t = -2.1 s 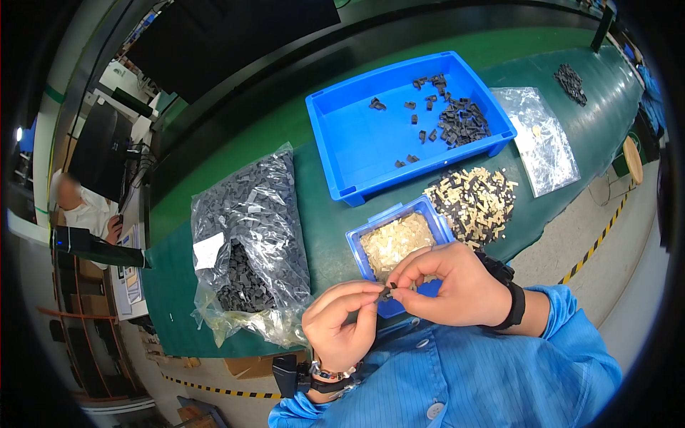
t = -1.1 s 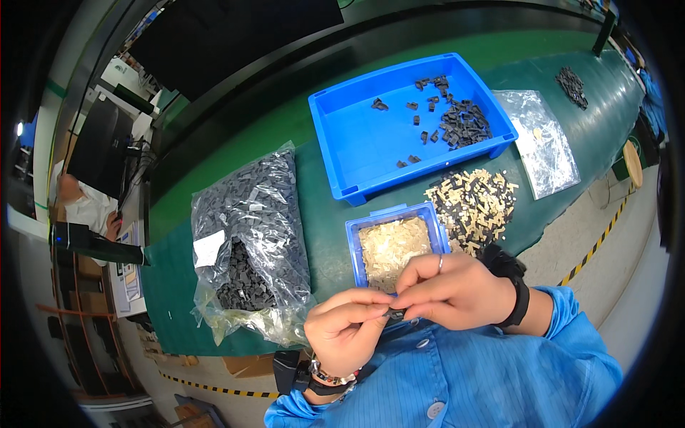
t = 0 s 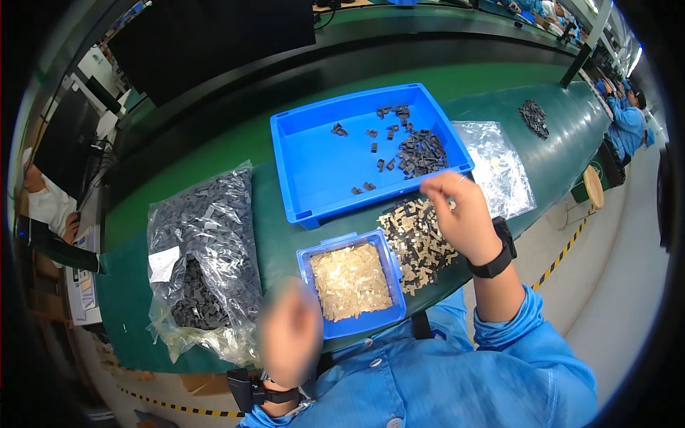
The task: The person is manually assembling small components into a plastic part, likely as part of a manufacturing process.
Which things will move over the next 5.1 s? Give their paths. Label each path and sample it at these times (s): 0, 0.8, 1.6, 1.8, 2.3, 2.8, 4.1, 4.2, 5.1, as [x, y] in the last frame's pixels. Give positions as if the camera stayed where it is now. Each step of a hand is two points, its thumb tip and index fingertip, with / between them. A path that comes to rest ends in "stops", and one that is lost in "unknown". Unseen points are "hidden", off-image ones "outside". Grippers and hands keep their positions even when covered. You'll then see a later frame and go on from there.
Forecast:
small black adhesive strip: hidden hidden [351, 301] [351, 301] [350, 303] [349, 305] [353, 305] [354, 304] [355, 315]
left hand: [314, 305]/[302, 282] [332, 312]/[312, 285] [352, 310]/[351, 303] [345, 308]/[346, 303] [342, 310]/[343, 305] [337, 311]/[335, 307] [346, 309]/[344, 306] [345, 310]/[344, 307] [348, 320]/[351, 319]
right hand: [431, 194]/[424, 182] [426, 212]/[425, 212] [365, 307]/[358, 303] [364, 310]/[357, 303] [366, 310]/[358, 302] [372, 297]/[366, 291] [368, 306]/[365, 307] [370, 306]/[366, 306] [374, 326]/[372, 320]

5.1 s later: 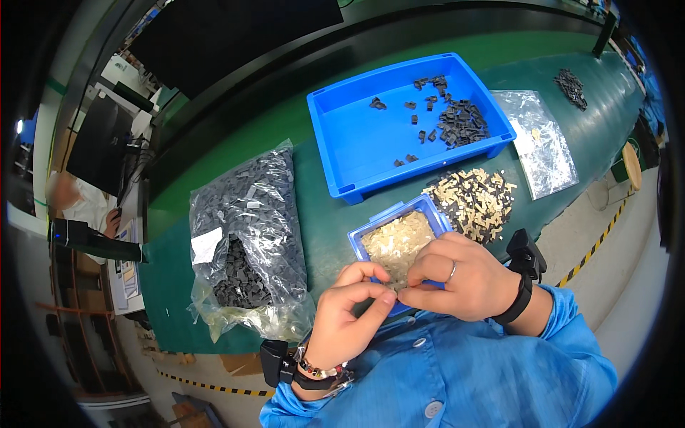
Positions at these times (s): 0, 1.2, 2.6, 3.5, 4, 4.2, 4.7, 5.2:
small black plastic part: hidden hidden [384, 308] [385, 325] [385, 307] [386, 299] hidden hidden
small black adhesive strip: [397, 291] [413, 269] [390, 301] [390, 320] hidden hidden hidden hidden
left hand: [389, 296]/[393, 295] [256, 274]/[248, 261] [372, 307]/[370, 308] [379, 317]/[376, 320] [385, 302]/[381, 299] [383, 298]/[380, 291] [366, 282]/[348, 267] [367, 290]/[344, 266]
right hand: [415, 302]/[413, 296] [424, 276]/[423, 271] [399, 314]/[400, 307] [397, 322]/[392, 319] [397, 316]/[385, 301] [394, 311]/[389, 292] [463, 149]/[459, 131] [465, 181]/[462, 175]

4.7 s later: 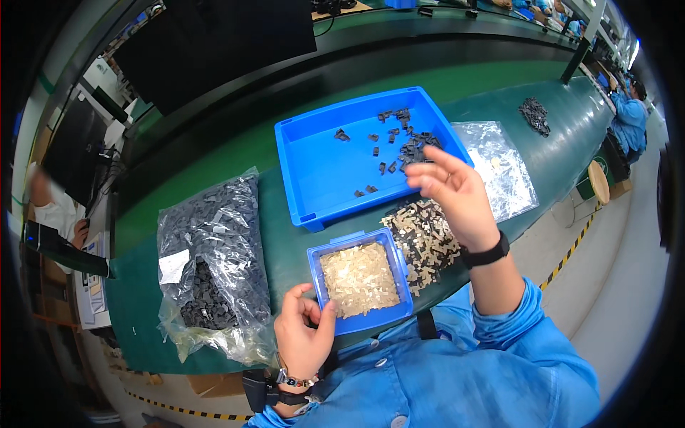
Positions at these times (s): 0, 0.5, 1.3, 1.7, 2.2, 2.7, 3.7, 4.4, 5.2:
small black adhesive strip: hidden hidden [426, 205] [416, 229] [378, 286] [356, 298] [359, 296] [357, 300] [355, 305]
left hand: [329, 306]/[310, 291] [330, 314]/[307, 291] [325, 307]/[304, 286] [340, 309]/[335, 303] [369, 302]/[366, 286] [356, 306]/[357, 299] [347, 309]/[345, 306] [353, 314]/[352, 311] [348, 308]/[349, 303]
right hand: [421, 180]/[417, 163] [424, 210]/[421, 204] [427, 205]/[426, 205] [418, 225]/[416, 227] [385, 282]/[382, 282] [371, 304]/[362, 298] [374, 296]/[369, 292] [374, 314]/[365, 307] [368, 310]/[364, 309]

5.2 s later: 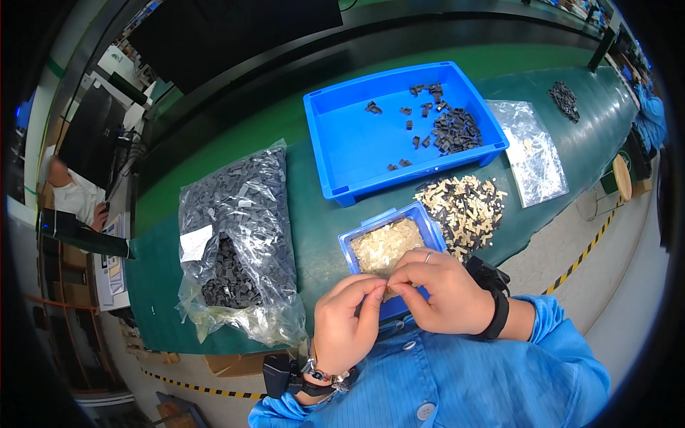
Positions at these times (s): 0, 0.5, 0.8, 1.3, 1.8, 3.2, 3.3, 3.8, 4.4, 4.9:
small black adhesive strip: [386, 285] [415, 262] [409, 269] [386, 290] [384, 298] [384, 288] [383, 286] [389, 273] [388, 291] [391, 287]
left hand: [379, 288]/[380, 282] [365, 284]/[366, 280] [370, 287]/[372, 283] [371, 297]/[378, 301] [369, 307]/[373, 301] [379, 315]/[370, 306] [382, 313]/[372, 305] [365, 305]/[367, 296] stops
right hand: [400, 290]/[396, 289] [428, 265]/[423, 264] [423, 272]/[416, 269] [406, 300]/[399, 295] [397, 295]/[397, 296] [391, 312]/[388, 290] [391, 311]/[388, 289] [393, 307]/[389, 278] [395, 303]/[394, 300] [395, 303]/[393, 298]

